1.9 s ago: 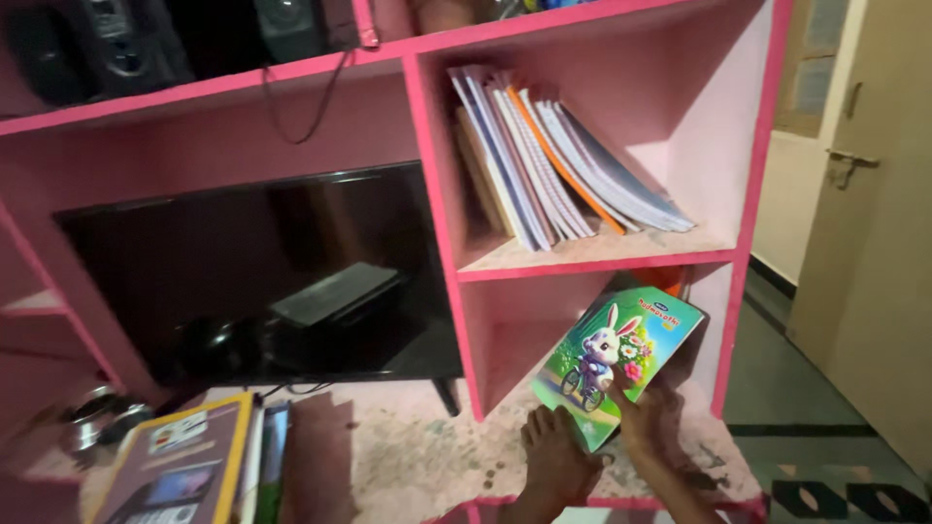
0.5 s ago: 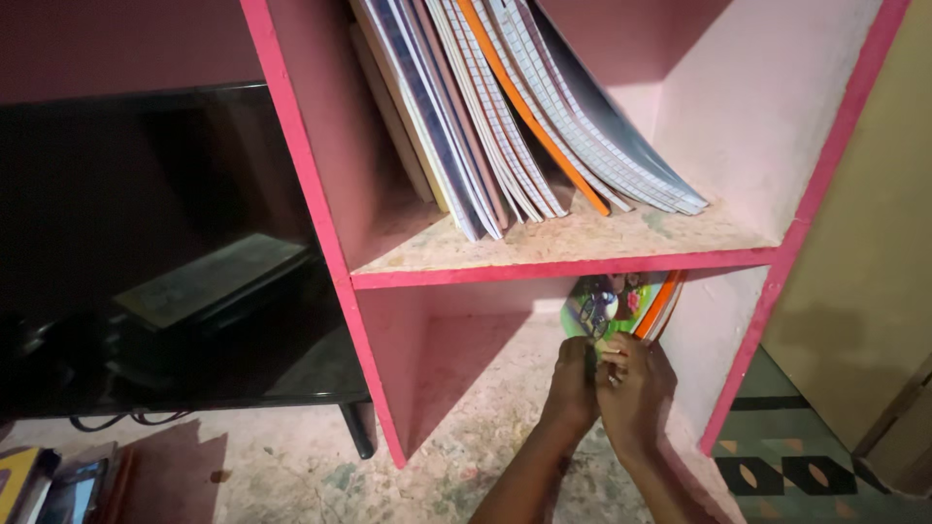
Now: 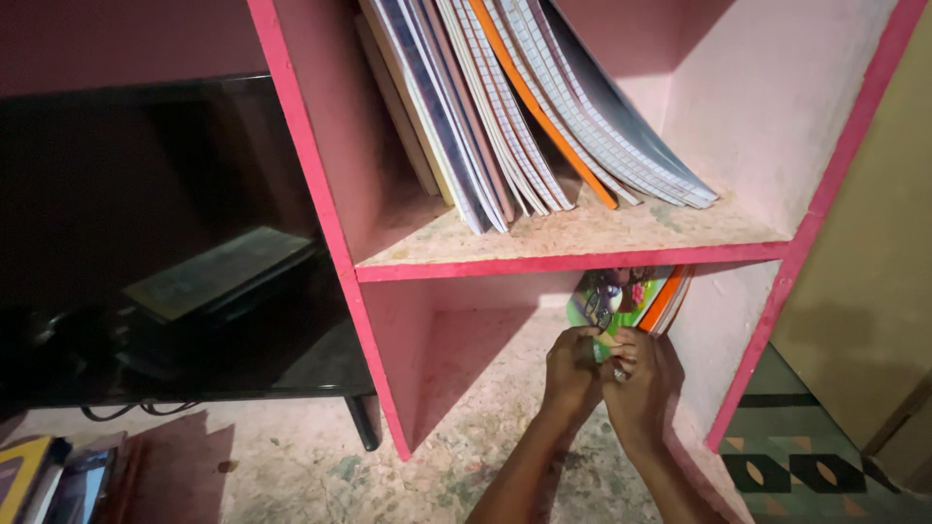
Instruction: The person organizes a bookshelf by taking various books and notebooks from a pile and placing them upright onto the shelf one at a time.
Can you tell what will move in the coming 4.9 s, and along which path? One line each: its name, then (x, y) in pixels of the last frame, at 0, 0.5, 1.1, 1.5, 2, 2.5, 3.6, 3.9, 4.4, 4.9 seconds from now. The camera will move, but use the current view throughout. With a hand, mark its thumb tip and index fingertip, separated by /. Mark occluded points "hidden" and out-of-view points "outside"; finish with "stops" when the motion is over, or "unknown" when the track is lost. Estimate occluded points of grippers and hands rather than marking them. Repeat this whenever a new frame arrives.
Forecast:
purple book with yellow border: (20, 480) (20, 480) (20, 480) (20, 480) outside (117, 482) (496, 364) (519, 352) (567, 306) (589, 302)
left hand: (608, 363)/(599, 332) (571, 352)/(572, 336) (280, 451)/(270, 420) outside outside outside (563, 491)/(478, 409) (584, 472)/(527, 384) (612, 392)/(566, 321) (599, 367)/(587, 298)
right hand: (609, 360)/(618, 334) (595, 363)/(606, 334) (403, 403)/(396, 397) outside outside outside/(146, 485) (526, 436)/(528, 413) (552, 422)/(554, 397) (579, 376)/(584, 356) (588, 364)/(600, 330)

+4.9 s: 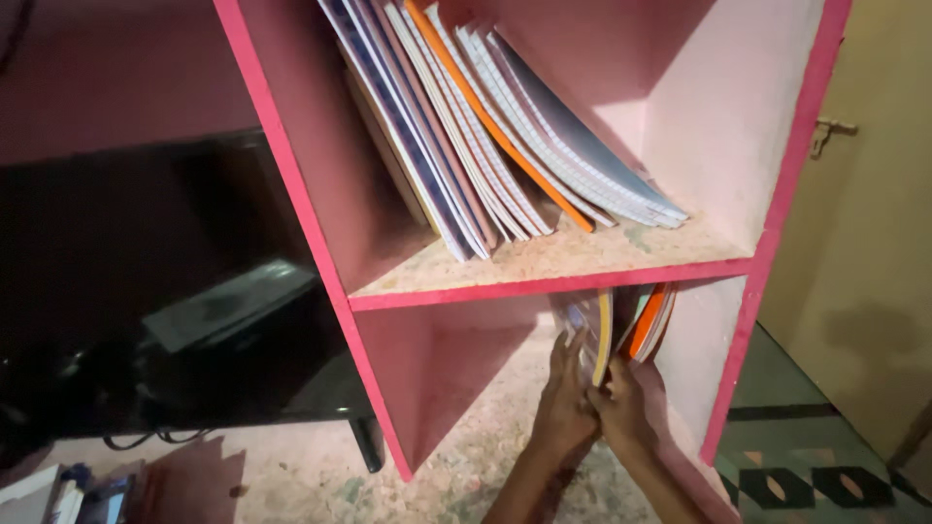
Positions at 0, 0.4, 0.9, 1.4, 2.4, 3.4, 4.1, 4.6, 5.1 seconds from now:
purple book with yellow border: (587, 326) (581, 332) (569, 339) (604, 325) (585, 318) stops
white notebook with round emblem: (26, 501) (26, 501) (26, 501) (26, 501) (26, 501) outside outside (216, 445) (486, 432)
left hand: (596, 396)/(580, 325) (592, 402)/(581, 323) (583, 410)/(590, 340) (588, 385)/(580, 346) (560, 413)/(551, 371) outside outside outside outside/(394, 498)
right hand: (588, 390)/(599, 355) (575, 402)/(603, 355) (573, 412)/(589, 373) (585, 381)/(614, 341) (556, 409)/(571, 357) outside outside outside (495, 509)/(491, 494)

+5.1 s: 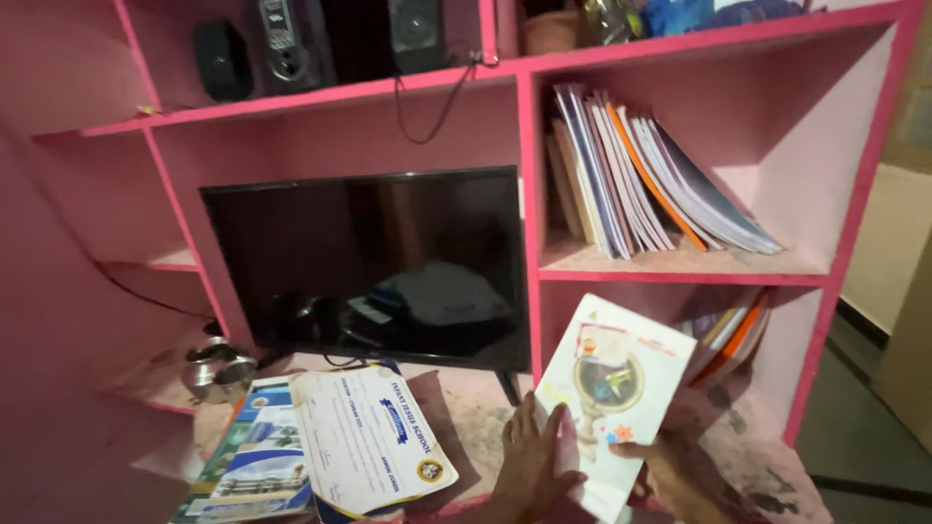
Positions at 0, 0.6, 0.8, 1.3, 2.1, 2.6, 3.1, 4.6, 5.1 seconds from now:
white notebook with round emblem: (604, 400) (682, 360) (684, 351) (717, 324) (710, 319) (698, 324) (698, 324) hidden hidden
white school certificate: (373, 437) (373, 437) (373, 437) (373, 437) (373, 437) (373, 437) (433, 452) (631, 372) (734, 357)
left hand: (578, 469)/(555, 402) (615, 467)/(595, 411) (649, 442)/(628, 396) (696, 380)/(691, 355) (658, 370)/(652, 347) (499, 427)/(492, 413) (420, 474)/(389, 440) (574, 412)/(561, 389) (675, 445)/(657, 404)
right hand: (615, 442)/(610, 437) (652, 401)/(665, 390) (657, 395)/(665, 391) (695, 371)/(703, 365) (725, 359)/(715, 344) (531, 441)/(523, 421) (465, 456)/(466, 428) (657, 407)/(652, 397) (742, 374)/(755, 366)

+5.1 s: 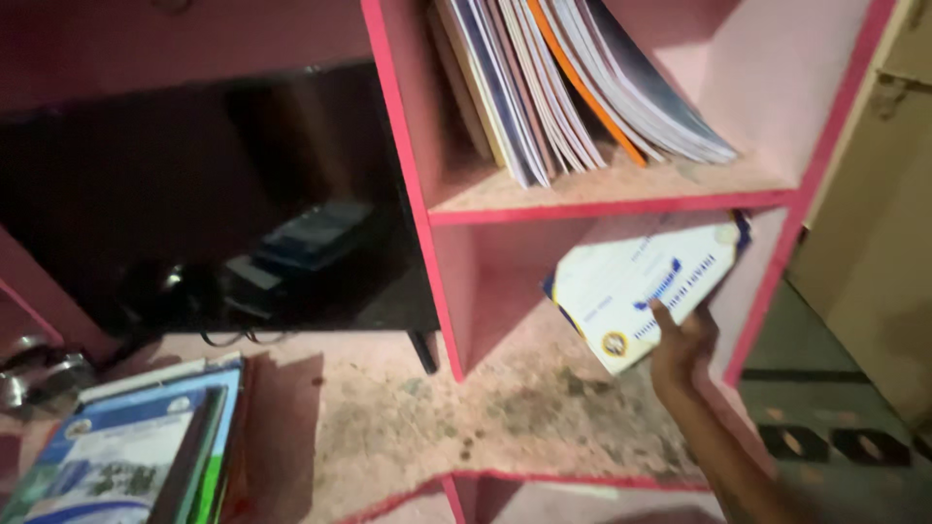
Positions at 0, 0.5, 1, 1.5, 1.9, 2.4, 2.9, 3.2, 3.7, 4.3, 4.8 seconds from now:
white school certificate: (644, 284) (612, 281) (615, 266) stops
small blue and white school diary: (114, 473) (114, 473) (114, 473) (114, 473) (114, 473) (114, 473) (114, 473) (136, 471) (215, 447) (393, 374) (520, 325)
left hand: (581, 407)/(562, 362) (586, 388)/(567, 338) (592, 333)/(583, 303) (583, 318)/(573, 302) (587, 315)/(577, 297) (502, 347)/(509, 311) (150, 442)/(128, 419) (82, 482)/(14, 485) (160, 465)/(91, 445) (376, 514)/(330, 418) (507, 425)/(486, 365)
right hand: (652, 307)/(664, 297) (629, 289)/(646, 271) (605, 309)/(639, 275) (600, 308)/(621, 291) (599, 302)/(622, 300) (571, 320)/(561, 308) (300, 417)/(300, 396) (157, 471)/(165, 452) (179, 472)/(222, 412) (370, 425)/(405, 350) (513, 370)/(555, 310)

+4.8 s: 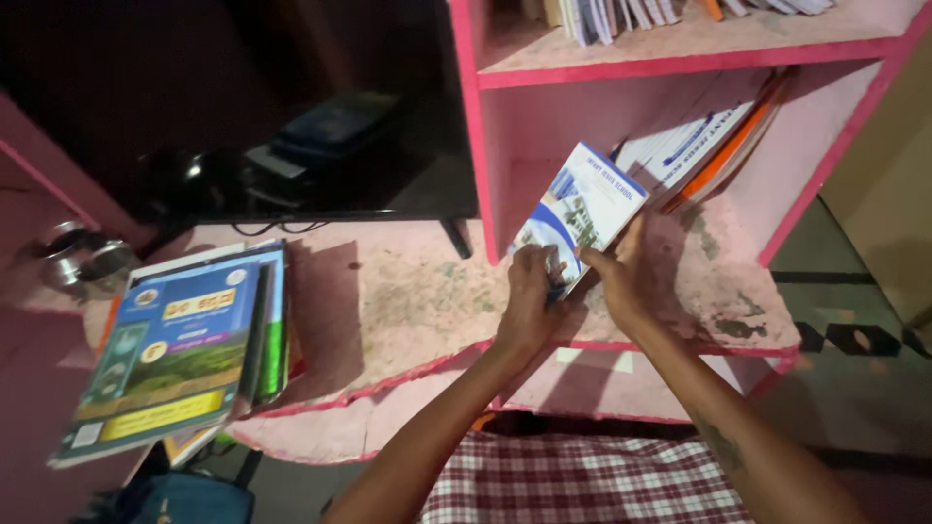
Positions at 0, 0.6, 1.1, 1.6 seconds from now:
small blue and white school diary: (577, 218) (657, 149) (657, 152) (670, 147)
left hand: (569, 305)/(551, 246) (640, 198)/(636, 169) (635, 189)/(630, 187) (642, 199)/(639, 184)
right hand: (579, 251)/(626, 193) (640, 202)/(677, 154) (643, 211)/(669, 152) (651, 199)/(665, 154)

